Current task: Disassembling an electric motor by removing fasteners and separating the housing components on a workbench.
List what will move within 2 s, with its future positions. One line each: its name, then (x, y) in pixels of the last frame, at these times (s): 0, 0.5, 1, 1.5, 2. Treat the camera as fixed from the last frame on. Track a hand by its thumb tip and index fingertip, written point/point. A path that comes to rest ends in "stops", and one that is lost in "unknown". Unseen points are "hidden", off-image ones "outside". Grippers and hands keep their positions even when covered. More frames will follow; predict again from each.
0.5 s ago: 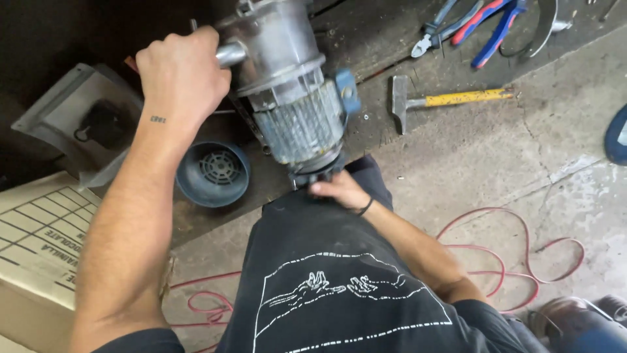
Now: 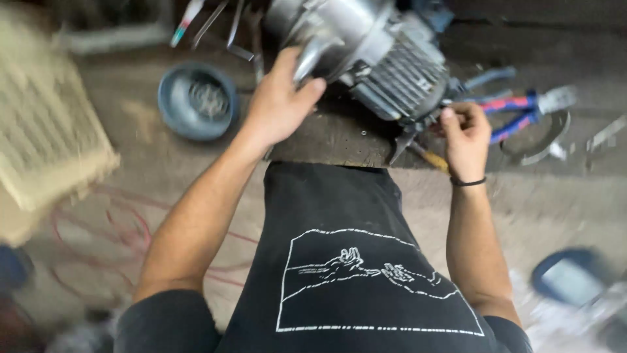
small dark metal hand tool: hidden hidden hidden outside (200, 30)
left hand: (317, 81)/(305, 55) (196, 86)/(191, 71) (257, 11)/(237, 3) outside (219, 44)/(201, 41)
right hand: (443, 115)/(448, 112) (523, 82)/(509, 81) (302, 159)/(309, 148) (301, 192)/(310, 184) (298, 196)/(305, 185)

